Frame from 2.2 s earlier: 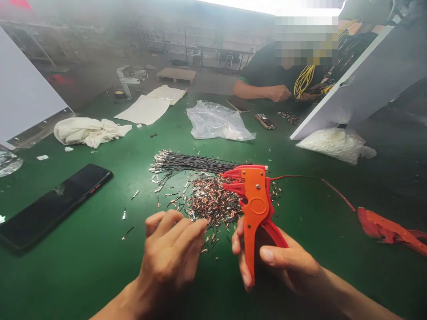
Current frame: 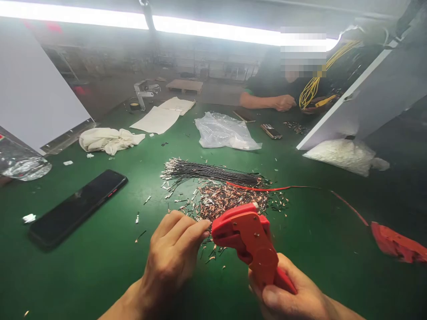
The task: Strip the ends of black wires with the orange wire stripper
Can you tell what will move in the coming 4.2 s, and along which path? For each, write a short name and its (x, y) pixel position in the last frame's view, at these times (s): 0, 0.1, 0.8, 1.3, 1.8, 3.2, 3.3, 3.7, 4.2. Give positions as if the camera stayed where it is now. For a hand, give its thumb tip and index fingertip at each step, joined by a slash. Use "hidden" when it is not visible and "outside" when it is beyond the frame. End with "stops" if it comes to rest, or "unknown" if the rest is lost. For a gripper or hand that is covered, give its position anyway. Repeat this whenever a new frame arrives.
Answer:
left hand: (202, 229)/(212, 225) (203, 232)/(213, 227) (202, 231)/(213, 231) (197, 229)/(212, 234) (202, 231)/(211, 231) (201, 234)/(210, 229) (199, 234)/(209, 230) (195, 235)/(207, 228) (194, 231)/(207, 221)
right hand: (266, 300)/(264, 303) (267, 300)/(264, 298) (266, 294)/(252, 302) (267, 296)/(257, 307) (266, 298)/(268, 308) (269, 273)/(254, 317) (269, 273)/(256, 316) (273, 275)/(263, 316) (274, 278)/(270, 316)

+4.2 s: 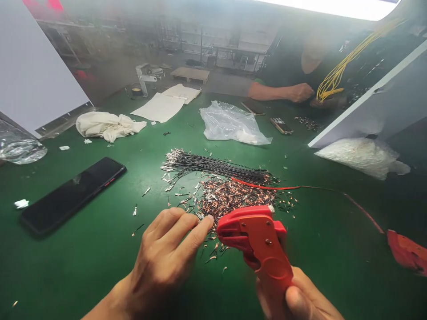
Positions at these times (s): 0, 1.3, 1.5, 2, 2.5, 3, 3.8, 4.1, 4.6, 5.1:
orange wire stripper: (272, 264) (259, 270) (234, 280) (249, 273) (249, 273) (249, 273) (249, 273) (237, 287) (288, 215) (279, 227)
black wire with metal terminal: hidden hidden hidden (234, 252) (237, 261) (240, 256) (209, 221) (197, 207) (208, 219) (219, 233)
left hand: (195, 229)/(211, 221) (189, 214)/(195, 213) (199, 224)/(206, 225) (225, 254)/(230, 252) (239, 275)/(236, 282) (239, 274)/(237, 280) (204, 229)/(212, 226) (192, 213)/(198, 211) (203, 242)/(212, 243) (211, 241)/(219, 239)
right hand: (288, 293)/outside (267, 277)/(257, 242) (241, 303)/(239, 254) (256, 256)/(248, 246) (256, 253)/(253, 260) (254, 248)/(253, 255) (252, 256)/(244, 245) outside/(240, 270) (296, 240)/(272, 230) (303, 285)/(257, 235)

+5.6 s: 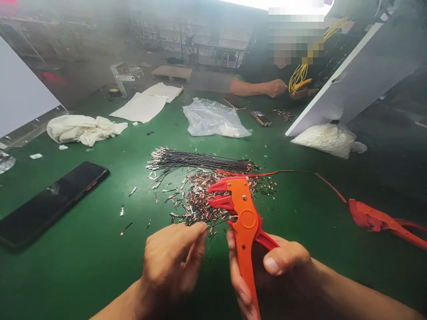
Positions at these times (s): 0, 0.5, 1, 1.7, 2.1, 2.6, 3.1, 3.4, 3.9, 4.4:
orange wire stripper: (248, 220) (248, 226) (248, 227) (242, 225) (239, 215) (244, 201) (267, 203) (261, 225) (251, 221) (247, 230)
black wire with metal terminal: (208, 228) (215, 231) (218, 236) (219, 234) (216, 226) (216, 227) (190, 216) (202, 222) (162, 213) (160, 208)
left hand: (203, 234)/(209, 235) (205, 239)/(212, 245) (208, 244)/(219, 248) (209, 245)/(215, 265) (210, 237)/(218, 237) (207, 229)/(214, 229) (198, 216)/(194, 212) (215, 221)/(221, 227) (174, 209)/(178, 216) (173, 201)/(180, 204)
right hand: (270, 266)/(231, 248) (274, 269)/(241, 273) (261, 249)/(249, 276) (249, 239)/(240, 270) (245, 223)/(243, 250) (249, 222)/(226, 218) (264, 234)/(237, 218) (262, 262)/(225, 241) (260, 259)/(225, 244) (257, 268)/(223, 255)

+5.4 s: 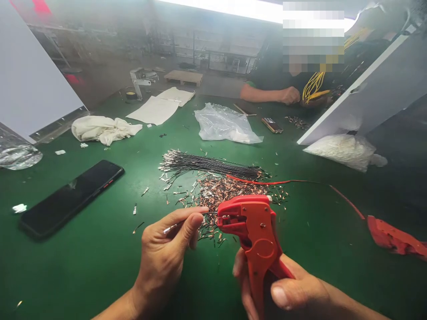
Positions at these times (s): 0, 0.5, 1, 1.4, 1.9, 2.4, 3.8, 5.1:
orange wire stripper: (263, 247) (263, 247) (269, 252) (271, 251) (266, 247) (265, 248) (267, 255) (292, 213)
black wire with metal terminal: (188, 220) (190, 228) (193, 231) (192, 229) (194, 222) (213, 224) (214, 231) (231, 238)
left hand: (203, 216)/(207, 211) (205, 224)/(213, 225) (210, 228)/(214, 235) (210, 225)/(212, 234) (215, 221)/(216, 227) (205, 226)/(215, 222) (208, 230)/(217, 231) (217, 239)/(226, 240)
right hand: (275, 296)/(236, 273) (273, 290)/(250, 287) (279, 305)/(261, 301) (278, 306)/(271, 309) (272, 289)/(262, 299) (268, 286)/(265, 300) (272, 304)/(270, 311) (264, 234)/(262, 222)

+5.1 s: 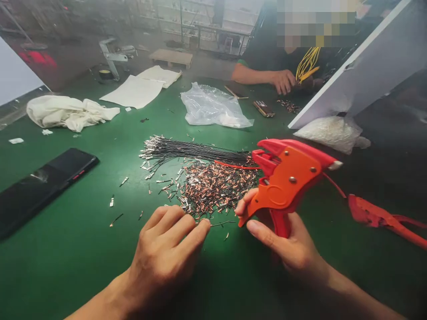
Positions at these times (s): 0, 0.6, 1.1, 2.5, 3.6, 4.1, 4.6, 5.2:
orange wire stripper: (277, 196) (255, 225) (253, 234) (252, 235) (218, 255) (225, 266) stops
black wire with metal terminal: (213, 225) (185, 206) (190, 211) (192, 211) (198, 218) (216, 229) (224, 235) (224, 234)
left hand: (199, 227)/(208, 227) (175, 209)/(186, 205) (174, 211)/(188, 206) (178, 211)/(190, 209) (185, 216)/(197, 217) (204, 235)/(211, 232) (220, 249)/(222, 242) (218, 245)/(214, 265)
right hand: (248, 219)/(245, 207) (266, 268)/(239, 258) (263, 286)/(238, 275) (256, 272)/(244, 275) (228, 269)/(222, 235) (236, 230)/(225, 231) (234, 230)/(229, 237) (231, 228)/(230, 232)

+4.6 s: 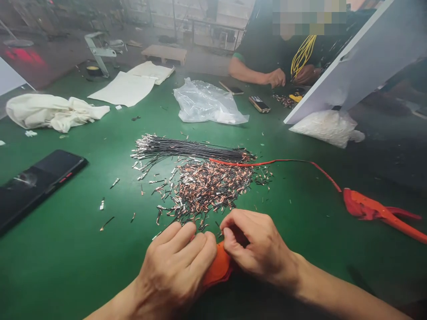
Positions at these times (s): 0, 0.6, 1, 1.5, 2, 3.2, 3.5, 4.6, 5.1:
orange wire stripper: (218, 265) (218, 265) (218, 265) (218, 265) (218, 269) (228, 186) (219, 200) (222, 215) (223, 211)
black wire with metal terminal: (218, 236) (219, 234) (213, 249) (196, 228) (179, 209) hidden hidden (202, 220) hidden
left hand: (213, 252)/(216, 243) (212, 247)/(208, 267) (204, 252)/(206, 266) (197, 237)/(203, 235) (173, 208)/(178, 208) (220, 278)/(232, 290) (219, 269)/(228, 272) (196, 223)/(208, 220) (204, 225)/(215, 226)
right hand: (229, 230)/(225, 237) (226, 228)/(225, 232) (232, 219)/(228, 225) (233, 208)/(222, 206) (261, 285)/(227, 250) (242, 253)/(215, 204) (241, 277)/(206, 224) (258, 265)/(212, 264) (242, 249)/(228, 264)

